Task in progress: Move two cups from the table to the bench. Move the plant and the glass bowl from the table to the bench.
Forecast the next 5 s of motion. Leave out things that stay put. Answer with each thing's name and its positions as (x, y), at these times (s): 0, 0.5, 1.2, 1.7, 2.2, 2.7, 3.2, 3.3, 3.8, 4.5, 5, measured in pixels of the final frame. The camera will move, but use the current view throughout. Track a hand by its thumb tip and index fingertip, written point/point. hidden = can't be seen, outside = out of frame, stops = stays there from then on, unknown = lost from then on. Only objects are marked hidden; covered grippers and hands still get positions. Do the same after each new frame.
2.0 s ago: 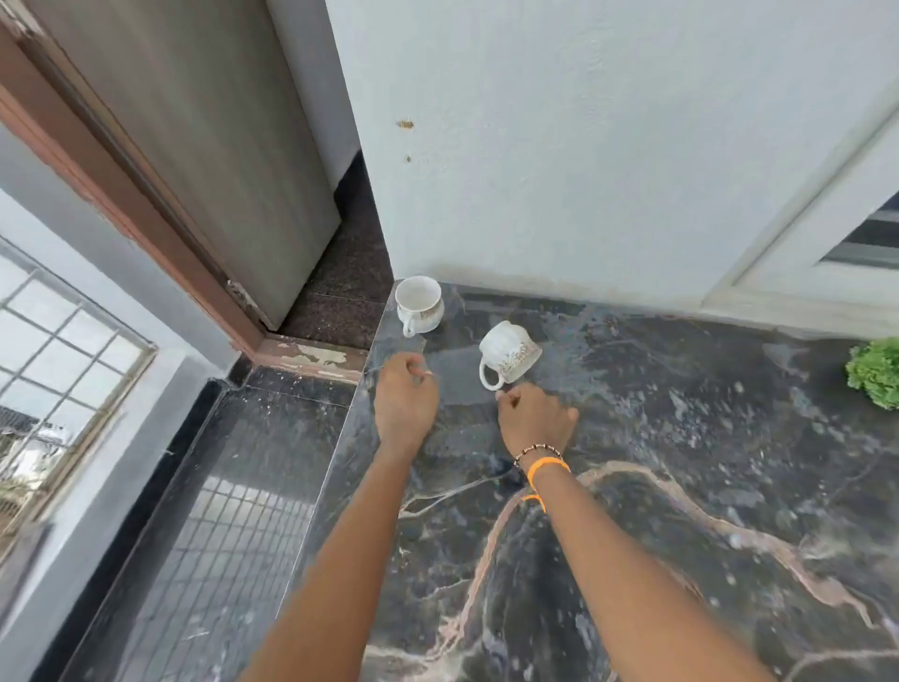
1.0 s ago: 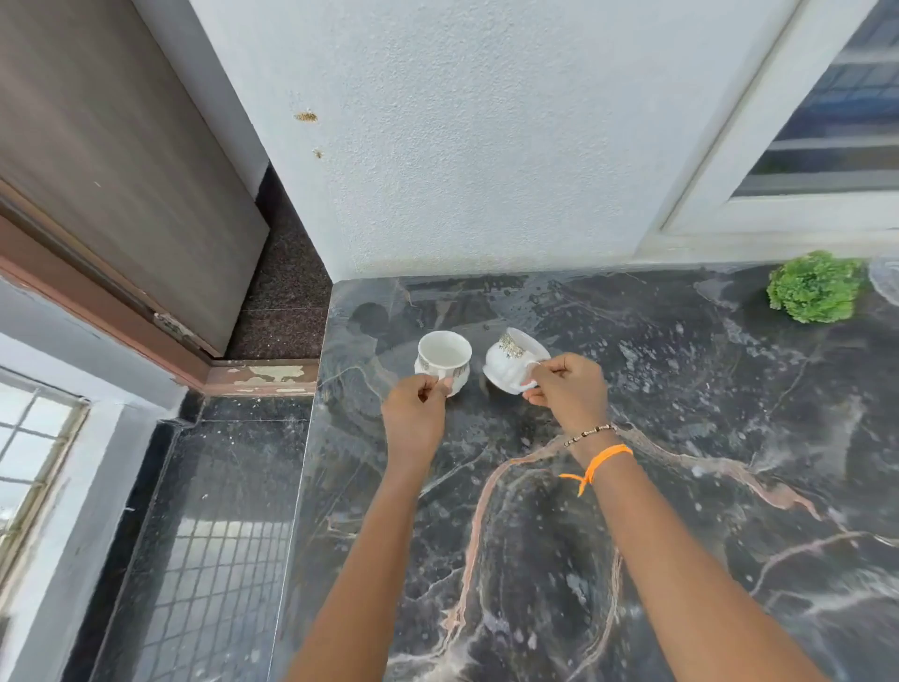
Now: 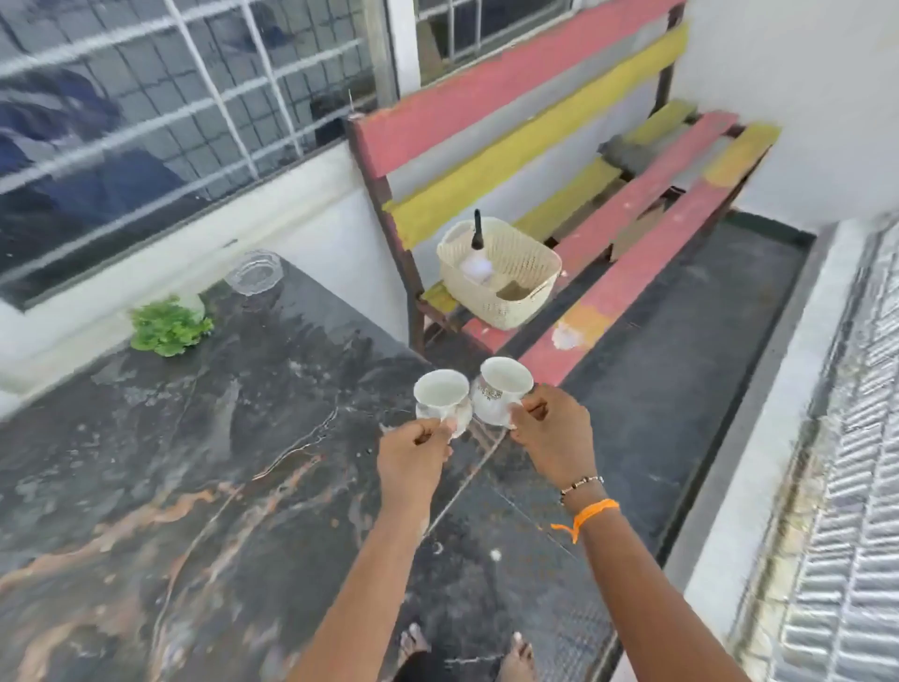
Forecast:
white cup with gold pattern: (442, 399) (545, 329) (547, 337) (546, 345) stops
white cup with gold pattern: (501, 389) (583, 329) (570, 330) stops
small green plant in white pot: (171, 323) (171, 323) (171, 323) (171, 323) (171, 323) (171, 323) (171, 323) (160, 321) (184, 305) (193, 326) (234, 306)
clear glass bowl: (254, 273) (254, 273) (254, 273) (254, 273) (254, 273) (254, 273) (254, 273) (252, 271) (263, 292) (269, 298) (316, 290)
left hand: (453, 417)/(457, 439) (552, 346)/(554, 351) (554, 359)/(557, 358) (558, 359)/(554, 362) (512, 326)/(513, 313) (312, 352)/(314, 341) (186, 307)/(146, 359) (178, 306)/(147, 347) (164, 296)/(151, 292) (233, 337)/(182, 341) (272, 313)/(238, 311)
right hand: (516, 409)/(521, 415) (594, 345)/(602, 344) (581, 344)/(584, 345) (585, 344)/(583, 341) (516, 317)/(514, 316) (339, 317)/(338, 319) (266, 297)/(242, 279) (266, 301)/(243, 280) (267, 299)/(256, 304) (283, 289)/(291, 287) (333, 276)/(343, 278)

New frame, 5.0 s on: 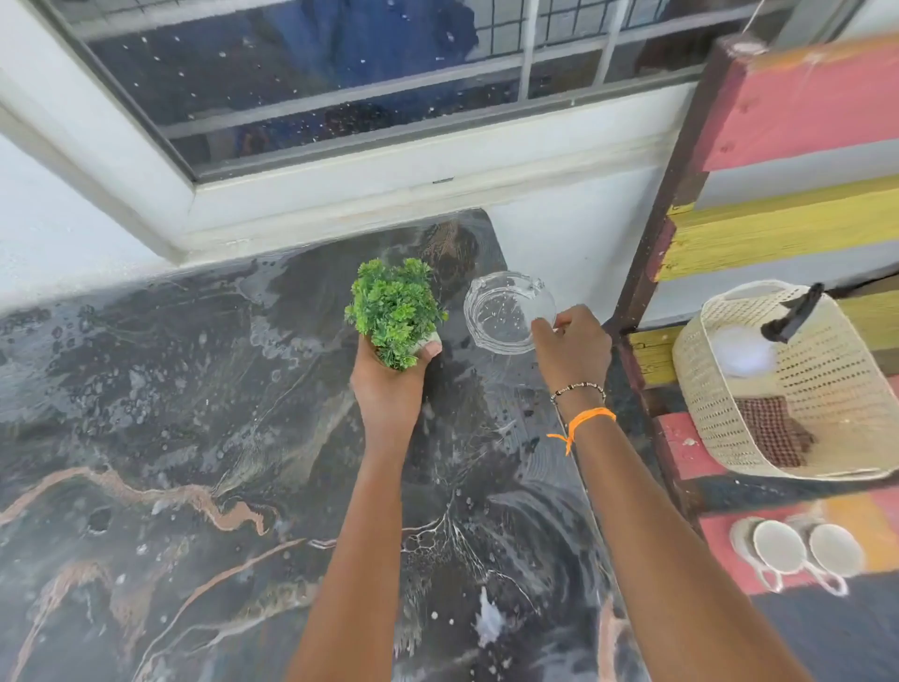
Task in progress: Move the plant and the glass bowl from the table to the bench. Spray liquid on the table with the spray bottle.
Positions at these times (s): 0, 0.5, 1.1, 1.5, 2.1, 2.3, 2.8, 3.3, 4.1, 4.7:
small green plant in white pot: (395, 311) (722, 434) outside (894, 514) outside outside outside stops
clear glass bowl: (508, 312) (835, 440) outside outside outside outside outside outside outside hidden
white spray bottle with black trigger: (751, 346) (751, 346) (751, 346) (751, 346) (751, 346) (751, 346) (751, 346) (744, 345) (815, 419) outside
left hand: (435, 341)/(398, 314) (753, 475)/(710, 452) outside (893, 539)/(869, 508) outside/(874, 514) outside/(888, 512) outside (820, 446)/(832, 432) (797, 497)/(816, 483) outside
right hand: (543, 318)/(554, 321) (889, 460)/(894, 464) outside outside outside outside outside (769, 344)/(761, 320) (857, 390)/(838, 380) outside

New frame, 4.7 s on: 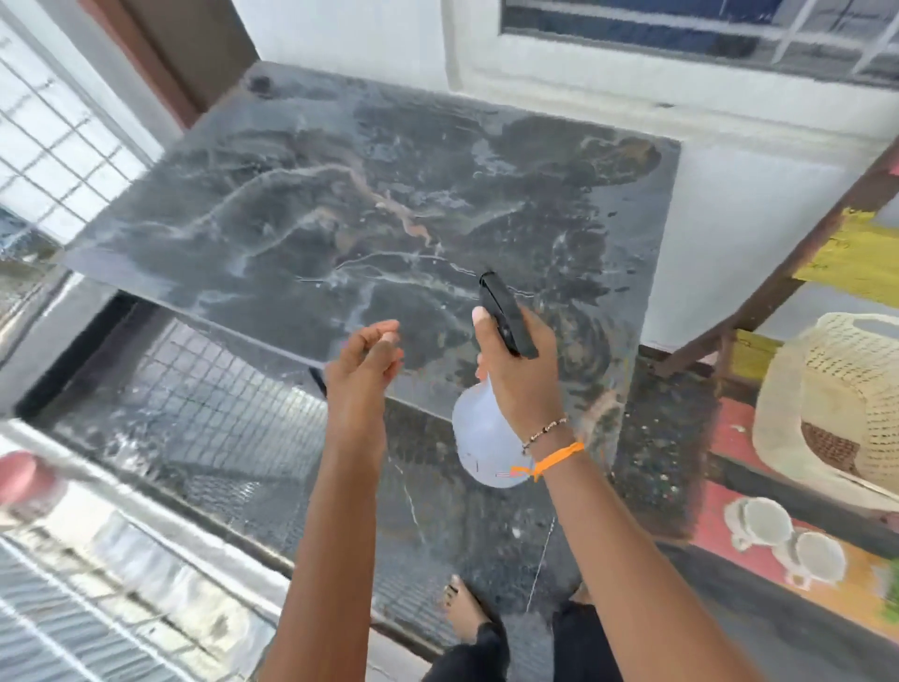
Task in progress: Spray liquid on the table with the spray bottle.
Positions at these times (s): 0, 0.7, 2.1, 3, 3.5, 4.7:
white spray bottle with black trigger: (493, 415) (304, 280) (301, 218) (464, 288) (367, 301) (276, 412)
left hand: (395, 338)/(403, 327) (222, 208)/(226, 198) (276, 154)/(283, 156) (401, 256)/(412, 222) (348, 258)/(350, 211) (273, 348)/(295, 296)
right hand: (477, 314)/(487, 341) (274, 185)/(260, 196) (331, 129)/(312, 135) (527, 207)/(509, 208) (404, 212)/(389, 202) (310, 312)/(292, 322)

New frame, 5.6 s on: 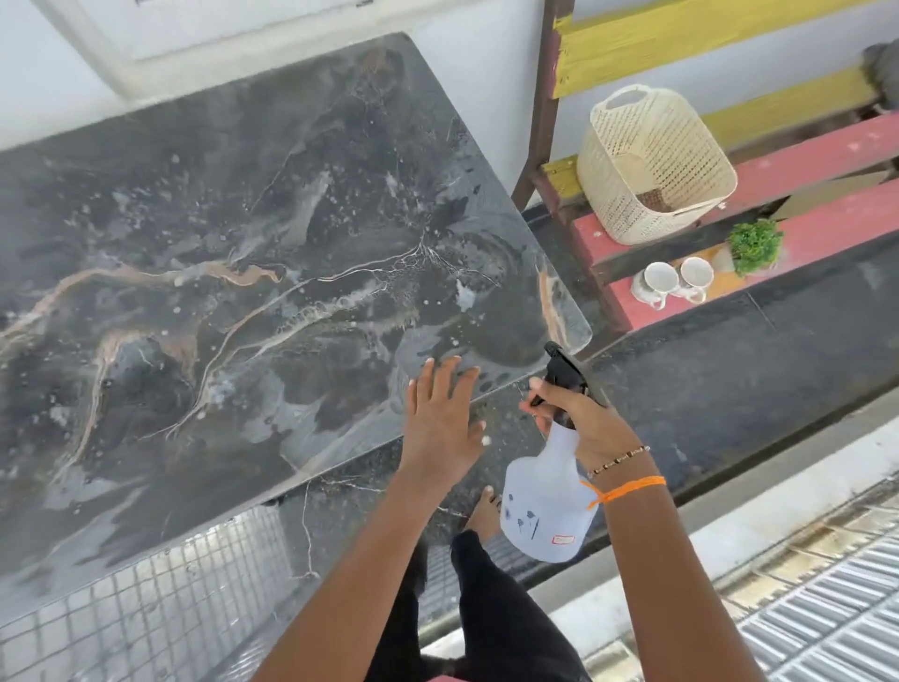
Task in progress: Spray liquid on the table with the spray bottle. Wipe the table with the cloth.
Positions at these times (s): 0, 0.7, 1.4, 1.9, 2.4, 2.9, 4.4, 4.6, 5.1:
white spray bottle with black trigger: (548, 488) (636, 240) (646, 131) (622, 156) (622, 156) (622, 156) hidden hidden hidden
red checkered cloth: (653, 201) (653, 201) (653, 201) (653, 201) (640, 198) (631, 69) outside outside outside
left hand: (478, 412)/(471, 359) (584, 213)/(592, 204) (633, 132)/(635, 128) (626, 147)/(628, 143) (633, 161)/(635, 157) (599, 89)/(619, 105) outside outside outside
right hand: (528, 380)/(533, 394) (694, 100)/(671, 123) (643, 95)/(659, 101) (651, 159)/(650, 140) (652, 197)/(648, 195) (611, 139)/(614, 129) outside outside outside

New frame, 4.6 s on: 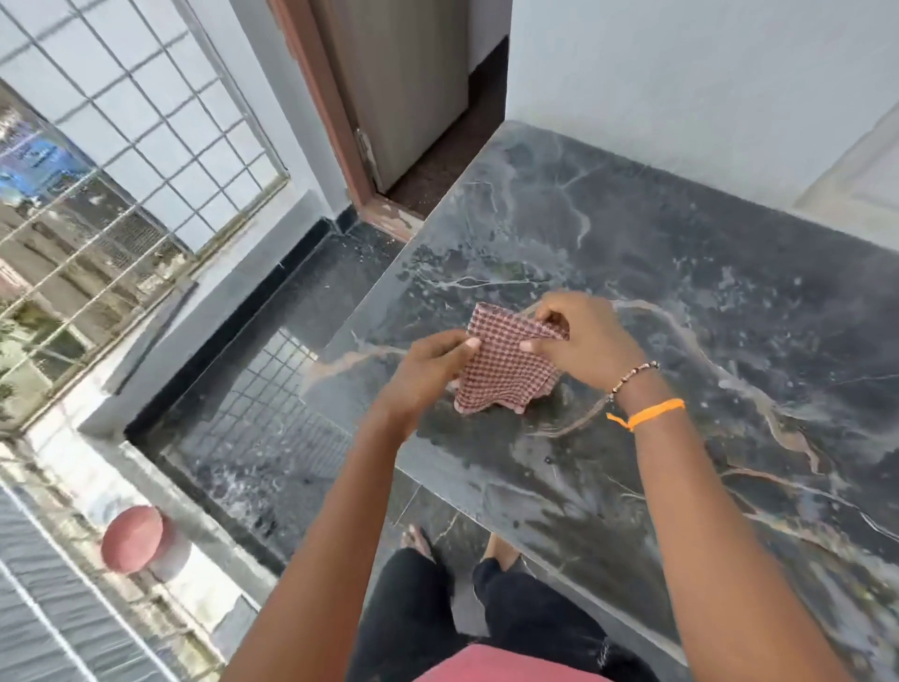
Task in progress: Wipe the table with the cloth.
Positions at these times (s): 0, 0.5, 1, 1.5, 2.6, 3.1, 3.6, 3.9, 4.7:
red checkered cloth: (507, 360) (522, 261) (505, 249) (470, 221) (563, 213) (527, 145) (665, 205) (531, 158) (757, 243)
left hand: (476, 340)/(492, 345) (444, 297)/(454, 289) (393, 273)/(403, 239) (407, 253)/(408, 221) (422, 228)/(437, 196) (459, 232)/(453, 197) (493, 236)/(477, 201) (476, 240)/(478, 205) (527, 267)/(537, 232)
right hand: (521, 347)/(534, 331) (520, 280)/(522, 262) (502, 263)/(536, 247) (462, 243)/(474, 220) (549, 227)/(581, 209) (501, 146)/(513, 121) (651, 213)/(684, 195) (500, 166)/(516, 137) (736, 248)/(770, 229)

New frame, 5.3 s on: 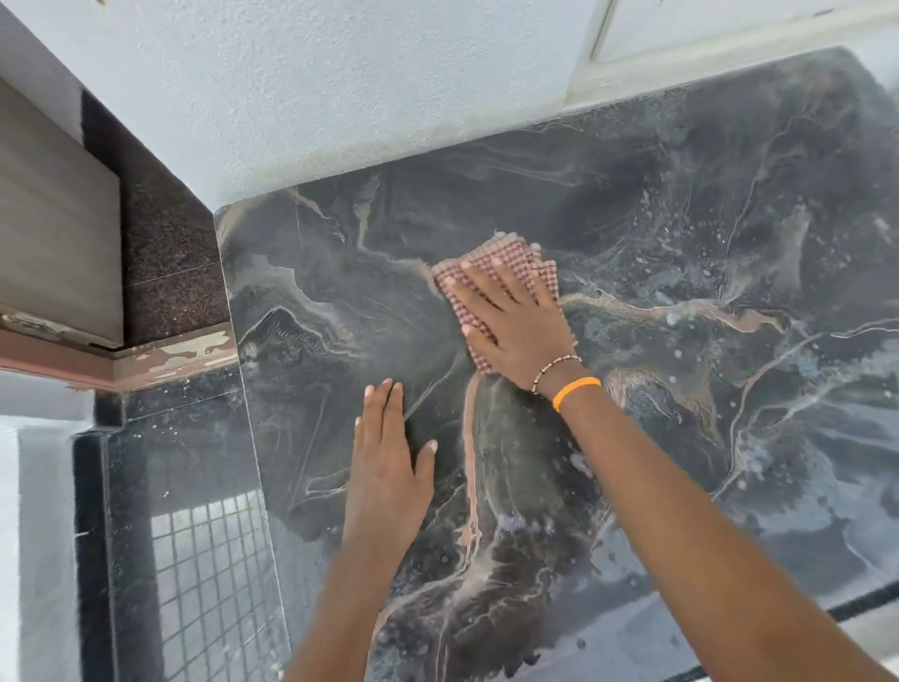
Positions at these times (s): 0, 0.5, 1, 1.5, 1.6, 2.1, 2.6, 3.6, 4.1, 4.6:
red checkered cloth: (497, 297) (514, 348) (593, 346) (700, 371) (636, 354) (802, 267) (640, 196) (614, 151) (728, 159) (615, 197)
left hand: (430, 436)/(391, 377) (426, 429)/(381, 380) (532, 431)/(500, 370) (573, 400)/(552, 352) (563, 393)/(545, 346) (648, 373)/(591, 314) (660, 319)/(590, 260) (683, 301)/(616, 226) (679, 302)/(614, 227) (686, 334)/(619, 266)
right hand: (470, 327)/(458, 284) (465, 354)/(474, 304) (565, 384)/(547, 335) (647, 383)/(647, 335) (604, 378)/(585, 335) (749, 279)/(756, 235) (619, 226)/(593, 192) (583, 168)/(572, 126) (683, 160)/(694, 117) (594, 230)/(567, 190)

